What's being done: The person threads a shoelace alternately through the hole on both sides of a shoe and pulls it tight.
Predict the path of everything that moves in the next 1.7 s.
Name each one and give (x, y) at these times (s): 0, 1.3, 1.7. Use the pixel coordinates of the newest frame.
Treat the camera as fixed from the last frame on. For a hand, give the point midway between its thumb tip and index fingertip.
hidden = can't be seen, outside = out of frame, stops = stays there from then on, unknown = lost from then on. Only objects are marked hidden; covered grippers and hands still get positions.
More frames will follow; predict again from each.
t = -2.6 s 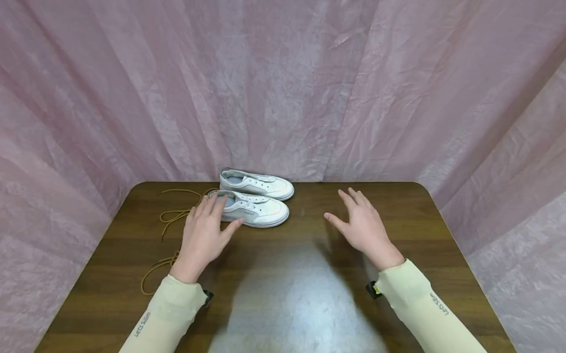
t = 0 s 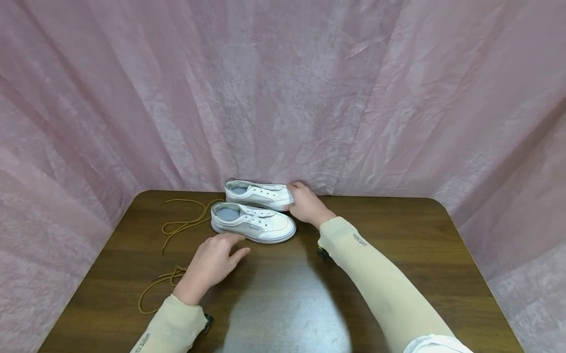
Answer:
white sneaker: (261, 195) (270, 198) (289, 195)
right hand: (283, 195) (291, 198) (311, 197)

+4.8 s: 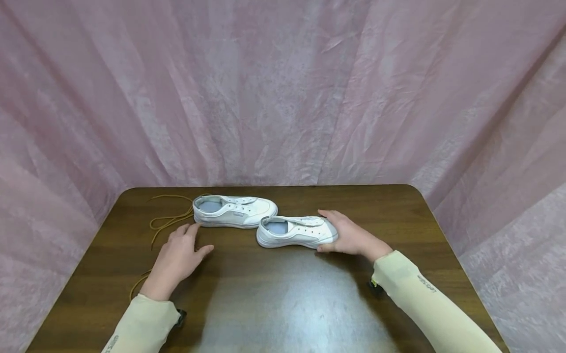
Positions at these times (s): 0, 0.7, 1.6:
mustard-yellow shoelace: (139, 283) (176, 264) (255, 227)
left hand: (206, 234) (191, 262) (244, 232)
right hand: (315, 228) (322, 211) (300, 219)

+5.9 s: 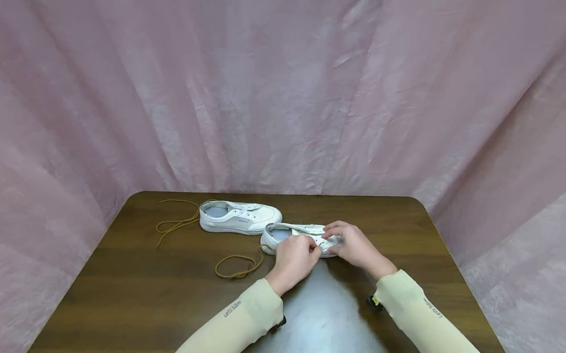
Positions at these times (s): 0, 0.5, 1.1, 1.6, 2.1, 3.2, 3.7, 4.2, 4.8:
white sneaker: (302, 234) (301, 235) (300, 234) (290, 237) (291, 237) (292, 244) stops
mustard-yellow shoelace: (244, 264) (244, 264) (244, 263) (240, 266) (240, 266) (286, 292) stops
left hand: (314, 249) (313, 253) (314, 253) (303, 251) (306, 247) (292, 201) (302, 236) (301, 240) (300, 232)
right hand: (322, 244) (321, 247) (320, 246) (309, 241) (309, 240) (305, 234) (307, 229) (306, 228) (312, 218)

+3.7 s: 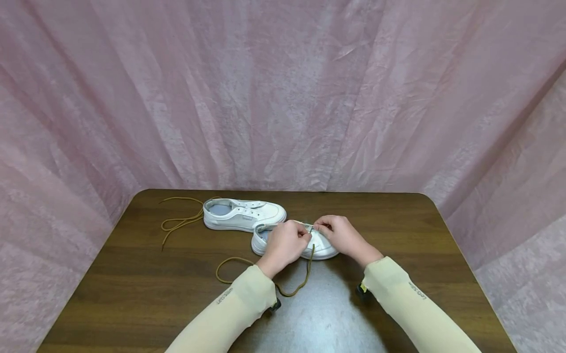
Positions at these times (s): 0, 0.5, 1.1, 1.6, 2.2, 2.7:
mustard-yellow shoelace: (289, 294) (292, 292) (289, 294) (290, 294) (288, 284) (291, 271)
left hand: (306, 235) (305, 239) (304, 231) (275, 230) (263, 224) (262, 223)
right hand: (311, 227) (311, 227) (317, 217) (319, 210) (322, 210) (329, 175)

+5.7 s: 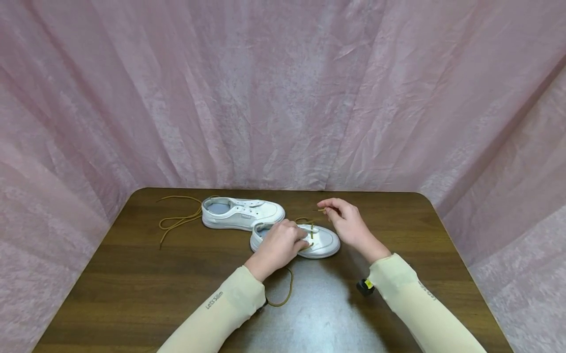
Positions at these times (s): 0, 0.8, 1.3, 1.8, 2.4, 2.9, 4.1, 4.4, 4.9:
right hand: (318, 207) (310, 227) (309, 234) (307, 241) (309, 248) stops

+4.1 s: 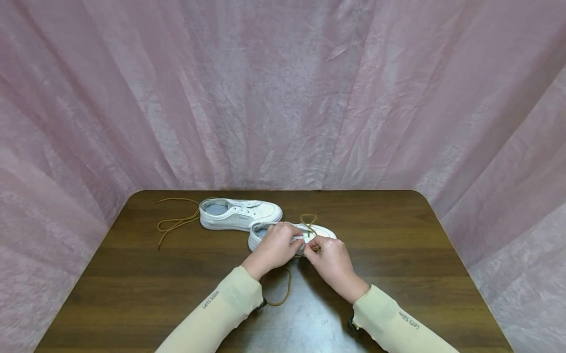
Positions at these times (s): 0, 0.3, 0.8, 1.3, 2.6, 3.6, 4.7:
mustard-yellow shoelace: (287, 276) (288, 275) (288, 275) (288, 275) (284, 268) (280, 265) (284, 261)
left hand: (300, 238) (300, 239) (300, 238) (300, 238) (297, 240) (282, 213) (256, 195)
right hand: (306, 247) (305, 245) (305, 249) (304, 246) (301, 244) (314, 240) (314, 239)

